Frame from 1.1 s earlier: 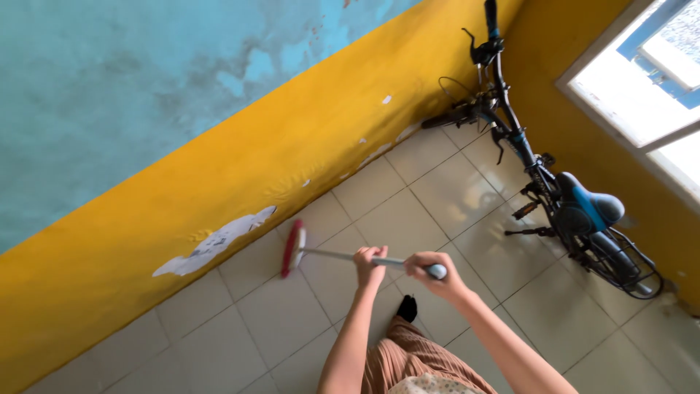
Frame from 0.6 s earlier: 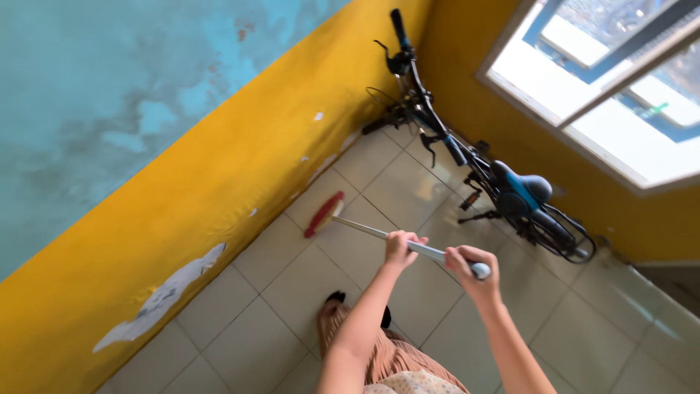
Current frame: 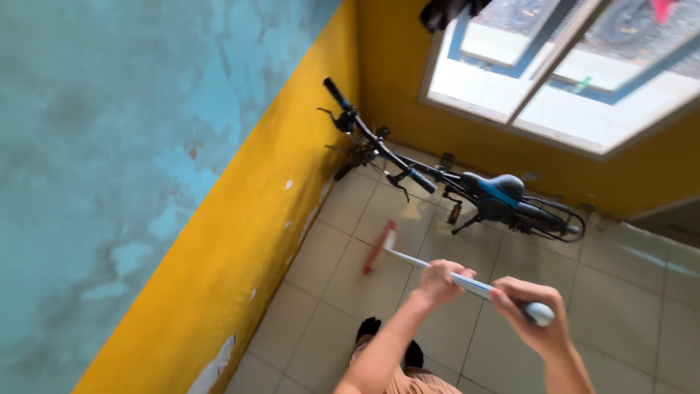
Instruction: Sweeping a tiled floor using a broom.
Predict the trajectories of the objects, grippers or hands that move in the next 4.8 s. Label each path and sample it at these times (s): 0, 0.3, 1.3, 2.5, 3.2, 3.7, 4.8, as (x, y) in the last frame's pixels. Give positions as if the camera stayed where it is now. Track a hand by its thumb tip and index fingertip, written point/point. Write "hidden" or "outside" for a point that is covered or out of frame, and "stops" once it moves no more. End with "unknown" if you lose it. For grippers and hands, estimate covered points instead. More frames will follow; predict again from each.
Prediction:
broom with red bristles and pale handle: (416, 262) (371, 226) (474, 282) (514, 309) (496, 355) (545, 332) (596, 375)
left hand: (471, 273)/(458, 282) (408, 250)/(398, 249) (514, 304)/(504, 302) (505, 313)/(499, 306) (547, 377)/(549, 378) (546, 367)/(548, 360) outside
right hand: (492, 290)/(494, 299) (417, 260)/(419, 267) (531, 303)/(552, 326) (473, 300)/(480, 310) (576, 365)/(577, 388) (572, 365)/(573, 367) outside

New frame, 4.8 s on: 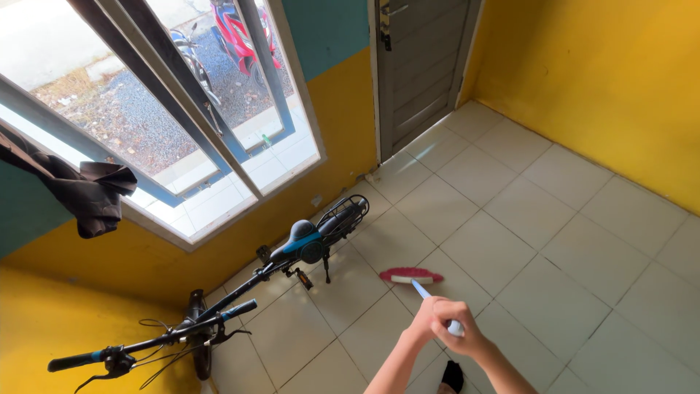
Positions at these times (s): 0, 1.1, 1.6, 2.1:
broom with red bristles and pale handle: (422, 291) (412, 265) (423, 281) (428, 256)
left hand: (455, 322)/(450, 316) (428, 294)/(424, 292) (451, 308)/(444, 308) (452, 288)/(446, 286)
right hand: (434, 322)/(448, 324) (404, 307)/(412, 309) (430, 317)/(443, 323) (434, 308)/(440, 310)

